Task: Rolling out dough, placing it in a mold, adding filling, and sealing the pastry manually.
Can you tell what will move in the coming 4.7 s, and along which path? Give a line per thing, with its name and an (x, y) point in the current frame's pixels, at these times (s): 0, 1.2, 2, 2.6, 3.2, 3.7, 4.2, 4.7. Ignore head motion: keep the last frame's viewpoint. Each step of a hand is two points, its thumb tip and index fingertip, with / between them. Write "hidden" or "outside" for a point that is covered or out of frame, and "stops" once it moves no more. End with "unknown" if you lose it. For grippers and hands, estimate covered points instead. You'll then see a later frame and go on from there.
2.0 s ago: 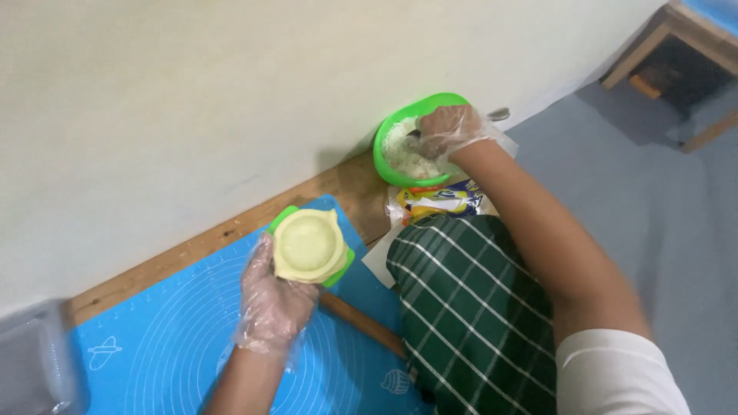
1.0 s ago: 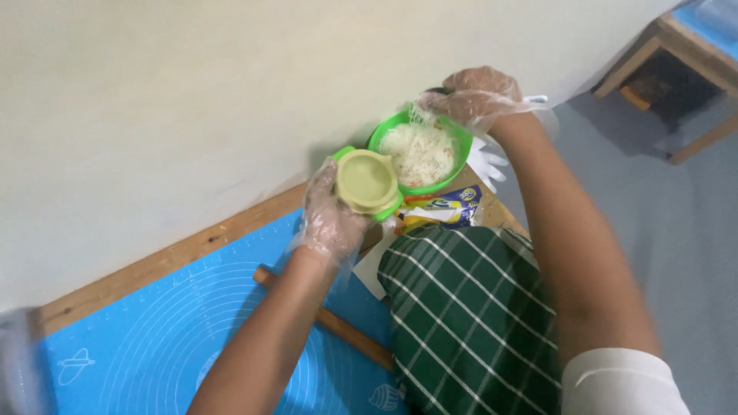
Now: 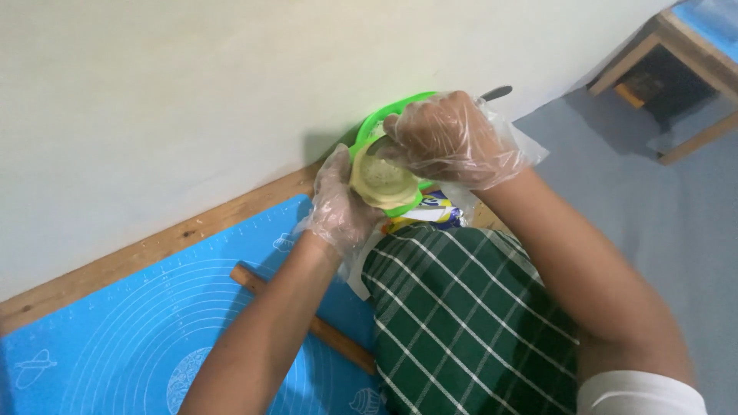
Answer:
green dumpling mold with dough: (385, 178) (324, 193) (334, 190) (333, 190) (330, 191) (330, 191) (336, 185) (351, 176)
metal spoon: (441, 118) (437, 143) (453, 116) (445, 126) (425, 136) (425, 137) (444, 122) (451, 82)
left hand: (355, 147)/(362, 145) (287, 168)/(296, 164) (295, 169)/(301, 162) (296, 170)/(300, 163) (291, 167)/(299, 162) (291, 167)/(300, 162) (298, 162)/(310, 159) (310, 154)/(335, 146)
right hand: (398, 145)/(416, 142) (412, 138)/(427, 154) (410, 115)/(430, 121) (428, 132)/(437, 137) (406, 140)/(412, 146) (402, 157)/(414, 168) (399, 128)/(431, 131) (393, 96)/(450, 102)

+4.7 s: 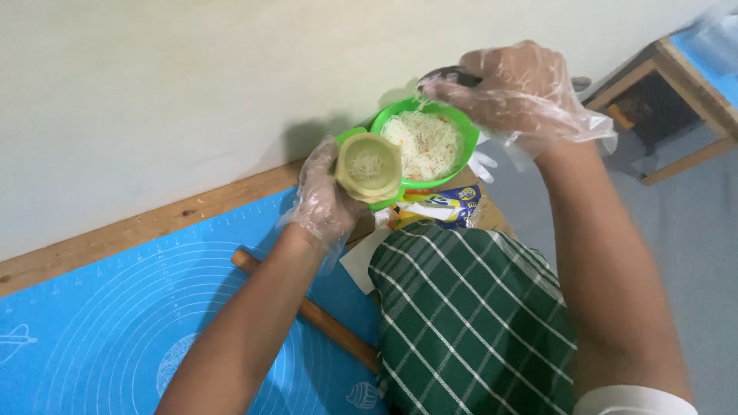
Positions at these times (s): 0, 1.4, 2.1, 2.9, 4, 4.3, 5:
green dumpling mold with dough: (369, 167) (355, 180) (230, 293) outside (145, 383) (111, 398) (138, 376)
metal spoon: (496, 81) (461, 130) (420, 162) (358, 245) stops
left hand: (330, 141)/(356, 135) (318, 146)/(331, 145) (173, 263)/(215, 249) (60, 388)/(114, 365) (67, 391)/(118, 355) (18, 402)/(85, 354) (145, 392)/(112, 347)
right hand: (425, 90)/(481, 103) (413, 120)/(439, 137) (405, 146)/(388, 133) (105, 401)/(140, 350) (175, 357)/(191, 330) outside/(131, 375) outside/(162, 347)

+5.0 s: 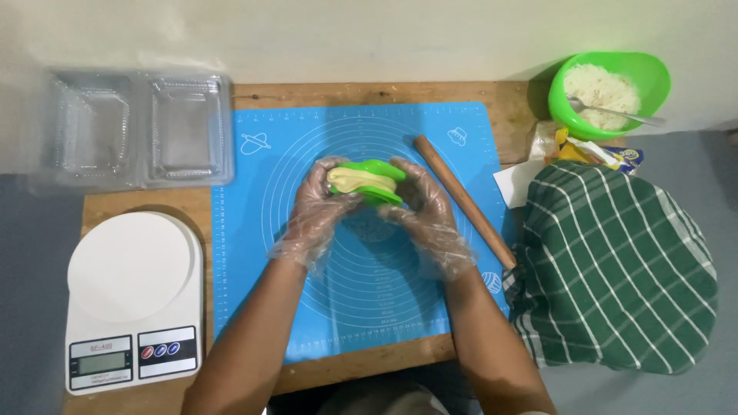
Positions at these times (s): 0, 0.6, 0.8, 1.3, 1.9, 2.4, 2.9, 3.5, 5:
green dumpling mold with dough: (367, 181) (372, 201) (381, 203) (407, 221) (378, 210) (377, 210) (373, 212) (386, 207) (388, 203)
left hand: (368, 195)/(348, 156) (379, 213)/(363, 180) (402, 220)/(382, 187) (428, 233)/(405, 200) (383, 207)/(370, 194) (357, 194)/(361, 192) (371, 188)/(368, 187) (390, 214)/(375, 188) (400, 225)/(385, 192)
right hand: (374, 216)/(392, 164) (376, 222)/(387, 180) (422, 213)/(402, 175) (443, 196)/(428, 198) (395, 192)/(390, 189) (388, 187)/(392, 203) (389, 193)/(389, 202) (416, 196)/(403, 191) (422, 216)/(409, 174)

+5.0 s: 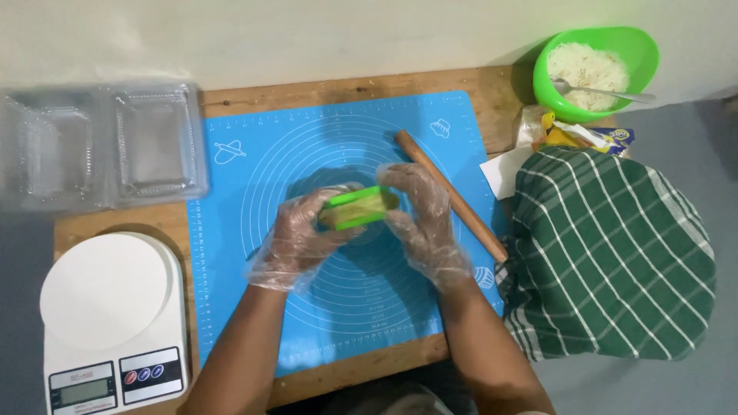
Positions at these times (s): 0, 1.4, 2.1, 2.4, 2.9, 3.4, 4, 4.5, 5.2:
green dumpling mold with dough: (359, 209) (358, 214) (348, 216) stops
left hand: (374, 231)/(356, 197) (357, 211)/(346, 194) (340, 193)/(332, 220) (344, 210)/(341, 222) (318, 196)/(315, 199) (344, 202)/(338, 212) (317, 190)/(311, 197) (325, 194)/(330, 211) (316, 193)/(312, 187)
right hand: (391, 223)/(378, 177) (378, 184)/(379, 192) (360, 193)/(364, 205) (357, 195)/(369, 218) (364, 193)/(362, 202) (358, 194)/(363, 205) (362, 185)/(367, 197) (354, 189)/(360, 196) (363, 188)/(366, 205)

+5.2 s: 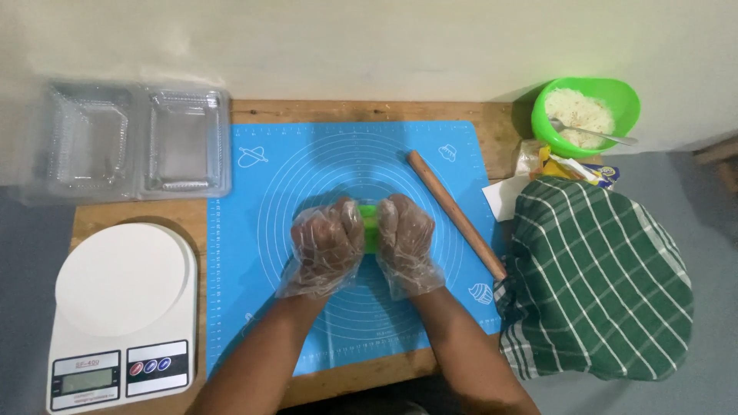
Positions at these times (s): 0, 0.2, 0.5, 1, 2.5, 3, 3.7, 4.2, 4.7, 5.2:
left hand: (344, 203)/(340, 198) (354, 208)/(342, 213) (363, 212)/(355, 224) (339, 205)/(337, 199) (338, 208)/(338, 201) (338, 205)/(334, 204) (341, 208)/(339, 204) (342, 207)/(341, 207) (349, 209)/(341, 203) (343, 207)/(337, 201)
right hand: (387, 202)/(384, 220) (380, 209)/(380, 210) (381, 206)/(384, 219) (379, 212)/(377, 213) (378, 206)/(377, 208) (368, 216)/(377, 223) (367, 216)/(373, 217) (371, 210)/(374, 213) (370, 211)/(375, 216) (374, 206)/(379, 217)

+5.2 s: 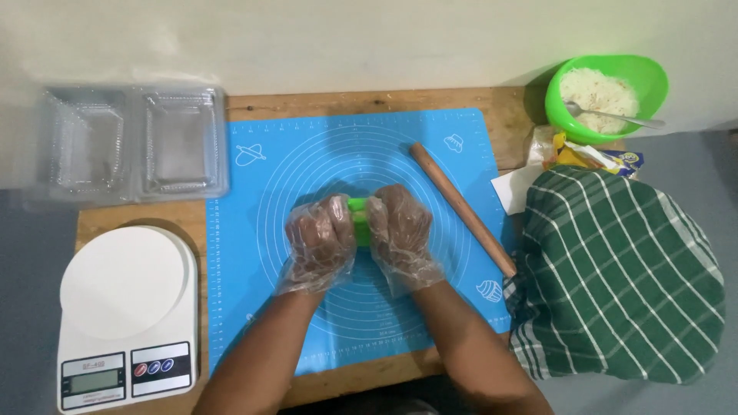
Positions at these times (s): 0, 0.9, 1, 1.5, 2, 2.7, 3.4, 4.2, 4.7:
green dumpling mold with dough: (359, 219) (389, 200) (379, 199) (368, 191) (373, 196) (363, 200) (350, 192) (345, 191) (339, 183)
strip of excess dough: hidden hidden hidden hidden (391, 190) (385, 199) (379, 198) stops
left hand: (341, 201)/(335, 194) (412, 219)/(384, 181) (403, 213)/(376, 179) (374, 202)/(369, 181) (380, 206)/(369, 175) (359, 195)/(356, 157) (326, 177)/(331, 154) (326, 171)/(318, 157) (311, 164)/(330, 155)
right hand: (373, 199)/(380, 209) (435, 180)/(411, 190) (417, 187)/(404, 185) (379, 203)/(373, 202) (403, 183)/(406, 184) (391, 196)/(385, 196) (388, 200)/(382, 183) (374, 211)/(369, 193) (379, 212)/(380, 201)

